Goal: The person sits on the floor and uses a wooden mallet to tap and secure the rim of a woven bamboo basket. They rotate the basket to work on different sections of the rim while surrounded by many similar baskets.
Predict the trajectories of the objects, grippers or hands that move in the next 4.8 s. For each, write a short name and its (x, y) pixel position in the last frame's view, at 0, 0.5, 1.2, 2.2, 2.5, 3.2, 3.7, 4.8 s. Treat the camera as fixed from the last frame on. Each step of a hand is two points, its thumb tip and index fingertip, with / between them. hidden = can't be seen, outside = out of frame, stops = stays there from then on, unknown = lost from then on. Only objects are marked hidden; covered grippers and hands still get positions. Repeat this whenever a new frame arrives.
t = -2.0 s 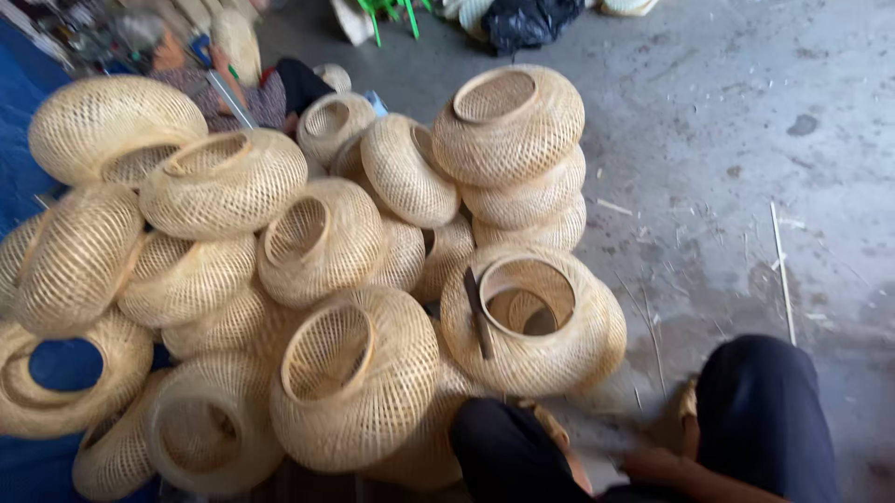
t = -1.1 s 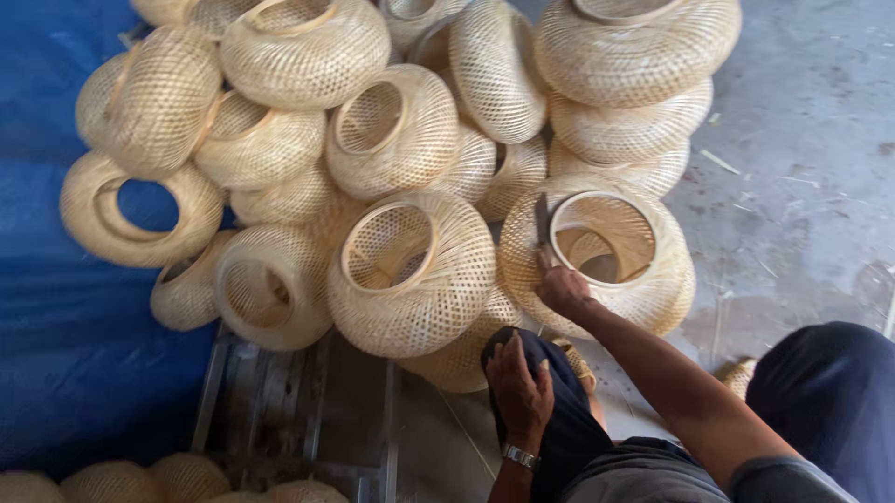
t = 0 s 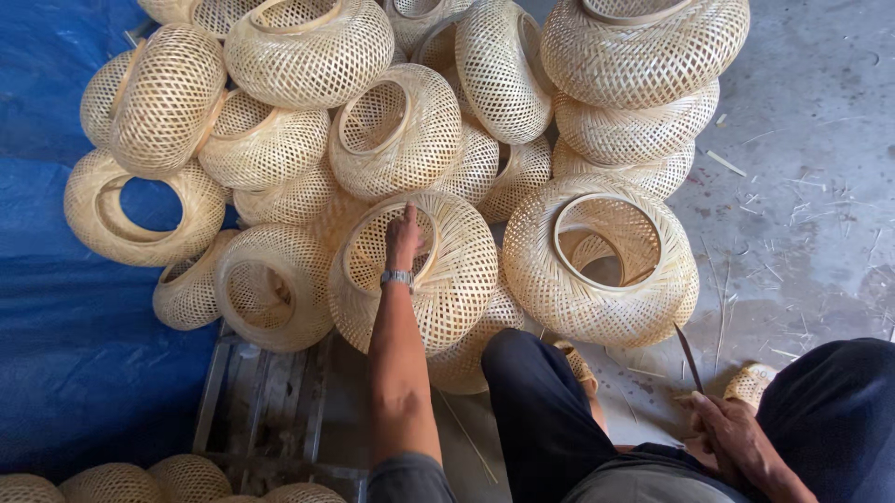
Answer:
wooden-handled knife: (696, 384) (692, 384) (703, 288) (773, 343) (832, 344) (776, 332) (807, 330) (796, 329)
round woven bamboo basket: (413, 274) (403, 274) (630, 207) (607, 223) (600, 233) (577, 299) (592, 318) (588, 332)
left hand: (412, 202)/(418, 224) (414, 228)/(416, 228) (493, 186)/(474, 151) (547, 232)/(508, 184) (539, 240)/(498, 198) (581, 267)/(538, 227) (575, 272)/(539, 232) (571, 278)/(543, 238)
right hand: (695, 395)/(695, 416) (687, 398)/(679, 391) (645, 282)/(646, 246) (707, 293)/(684, 278) (734, 292)/(714, 286) (681, 305)/(689, 257) (635, 294)/(628, 227) (628, 282)/(601, 240)

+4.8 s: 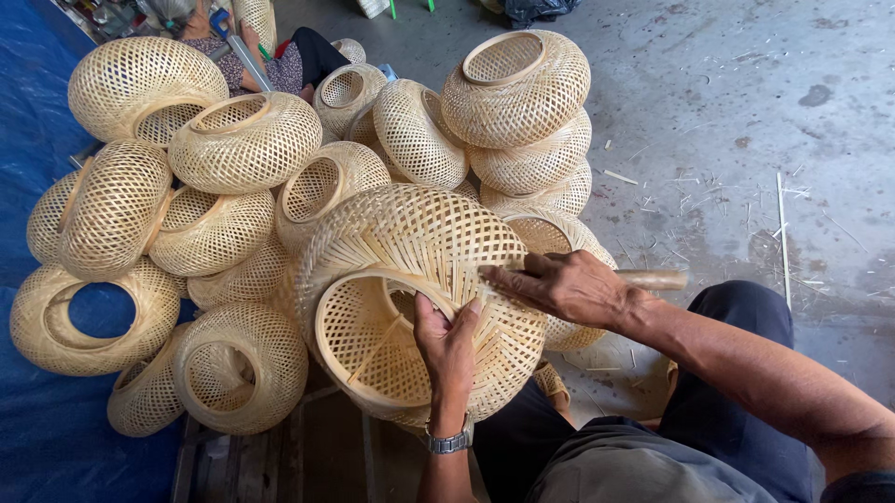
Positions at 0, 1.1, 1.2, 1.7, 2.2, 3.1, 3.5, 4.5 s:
wooden-handled knife: (587, 279) (608, 278) (608, 278) (608, 285) (606, 293) (621, 295) (637, 291) (603, 286)
round woven bamboo basket: (418, 300) (409, 297) (409, 297) (421, 301) (417, 301) (480, 313) (428, 298) (401, 293)
left hand: (475, 302)/(447, 274) (476, 303)/(441, 273) (476, 302)/(443, 274) (474, 306)/(445, 279) (481, 310)/(449, 278) (495, 301)/(478, 266) (470, 291)/(439, 263) (472, 304)/(437, 275)
right hand: (519, 293)/(486, 263) (520, 297)/(504, 233) (519, 298)/(503, 233) (522, 299)/(500, 244) (521, 308)/(488, 271) (549, 311)/(508, 285) (563, 264)/(553, 215) (516, 297)/(502, 232)

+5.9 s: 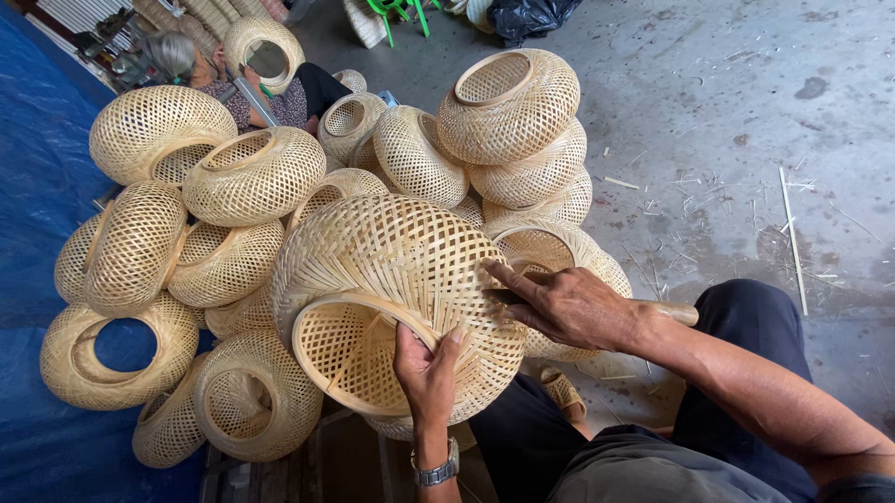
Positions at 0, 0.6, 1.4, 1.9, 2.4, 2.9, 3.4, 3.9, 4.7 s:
wooden-handled knife: (594, 305) (595, 280) (611, 313) (569, 311) (595, 302) (592, 303) (562, 321) (591, 319) (549, 305)
round woven bamboo basket: (399, 307) (440, 317) (414, 294) (380, 299) (414, 320) (420, 320) (413, 330) (422, 330) (432, 329)
left hand: (454, 331)/(420, 299) (462, 335)/(446, 291) (457, 327)/(434, 286) (475, 327)/(447, 297) (473, 328)/(441, 298) (468, 330)/(432, 300) (471, 329)/(429, 305) (470, 333)/(431, 308) (459, 353)/(427, 325)
right hand: (509, 317)/(489, 258) (540, 304)/(491, 296) (543, 306)/(529, 258) (521, 300)/(510, 256) (542, 285)/(523, 253) (545, 292)/(536, 249) (510, 316)/(496, 271) (535, 330)/(511, 295) (504, 318)/(496, 294)

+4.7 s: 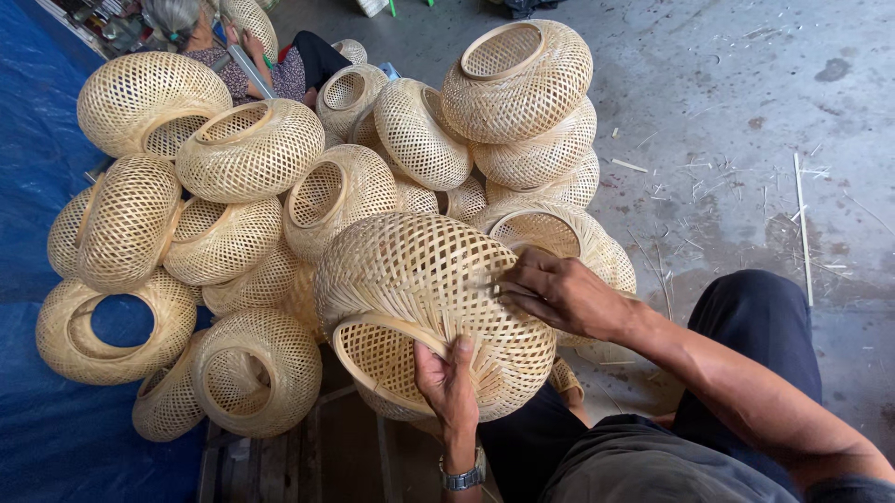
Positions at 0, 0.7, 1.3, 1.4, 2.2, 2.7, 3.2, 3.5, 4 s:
wooden-handled knife: (559, 295) (566, 289) (618, 286) (618, 292) (546, 316) (581, 296) (634, 272) (605, 266) (607, 258)
round woven bamboo basket: (435, 316) (437, 318) (423, 315) (424, 315) (416, 313) (420, 313) (423, 309) (439, 305) (443, 308)
left hand: (463, 340)/(430, 311) (476, 344)/(443, 316) (472, 323)/(448, 298) (470, 324)/(446, 297) (467, 313)/(446, 291) (469, 311)/(450, 289) (469, 315)/(428, 288) (478, 314)/(453, 284) (488, 316)/(466, 285)
right hand: (512, 307)/(503, 282) (510, 316)/(504, 287) (542, 273)/(533, 231) (540, 282)/(532, 242) (504, 318)/(494, 263) (530, 290)/(499, 264) (555, 277)/(531, 236) (523, 307)/(478, 271) (527, 298)/(481, 287)

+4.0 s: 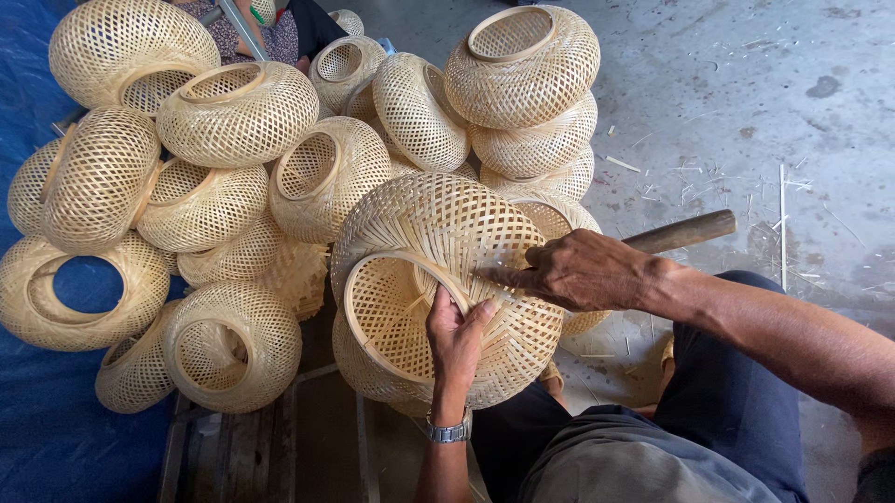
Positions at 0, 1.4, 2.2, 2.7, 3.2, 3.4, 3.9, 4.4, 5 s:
wooden-handled knife: (622, 249) (619, 254) (657, 266) (578, 307) (552, 313) (573, 294) (601, 300) (535, 308) (548, 294)
round woven bamboo basket: (446, 289) (447, 289) (446, 290) (420, 305) (409, 311) (409, 313) (425, 289) (410, 307) (409, 313)
left hand: (492, 300)/(471, 268) (492, 298)/(469, 265) (493, 304)/(463, 269) (483, 300)/(437, 273) (483, 295)/(460, 277) (470, 297)/(447, 281) (456, 290)/(432, 269) (468, 302)/(439, 283) (461, 301)/(431, 284)
right hand: (535, 285)/(489, 270) (553, 291)/(503, 276) (565, 277)/(538, 240) (524, 306)/(512, 255) (505, 301)/(497, 261) (530, 270)/(521, 240) (557, 286)/(549, 262) (488, 303)/(481, 246) (505, 281)/(497, 237)

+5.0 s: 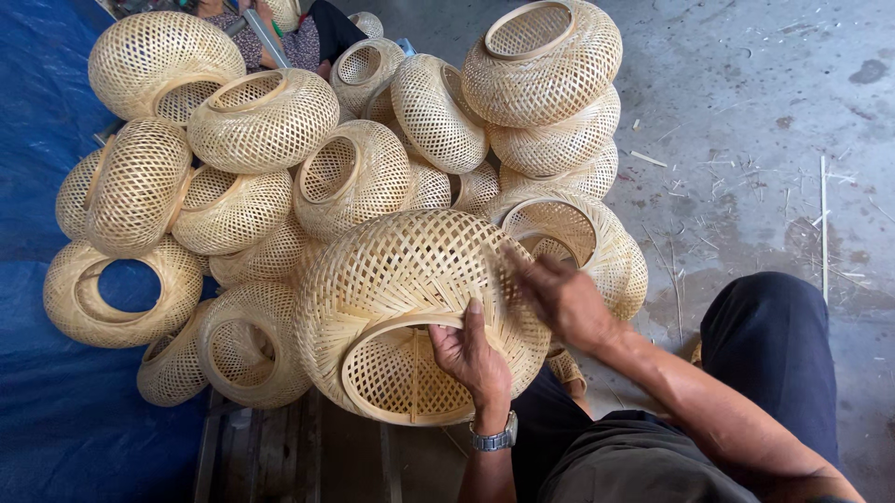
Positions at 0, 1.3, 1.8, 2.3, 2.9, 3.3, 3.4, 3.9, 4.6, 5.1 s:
wooden-handled knife: (559, 300) (606, 263) (608, 240) (667, 230) (632, 268) (618, 267) (635, 258) (643, 242) (628, 233) (653, 245)
round woven bamboo basket: (421, 317) (436, 305) (450, 300) (446, 301) (451, 303) (457, 305) (459, 303) (466, 307) (467, 305) (493, 306)
left hand: (472, 306)/(443, 289) (474, 308)/(445, 283) (485, 307)/(459, 280) (477, 308)/(458, 282) (484, 311)/(469, 284) (488, 317)/(481, 301) (486, 322)/(482, 311) (482, 333)/(481, 317) (474, 331)/(477, 319) (478, 313)/(486, 298)
right hand: (516, 286)/(508, 243) (511, 301)/(483, 258) (535, 279)/(481, 278) (579, 265)/(535, 237) (542, 302)/(507, 247) (548, 283)/(502, 266) (555, 272)/(518, 237) (536, 297)/(495, 240) (548, 274)/(489, 260) (567, 294)/(521, 267)

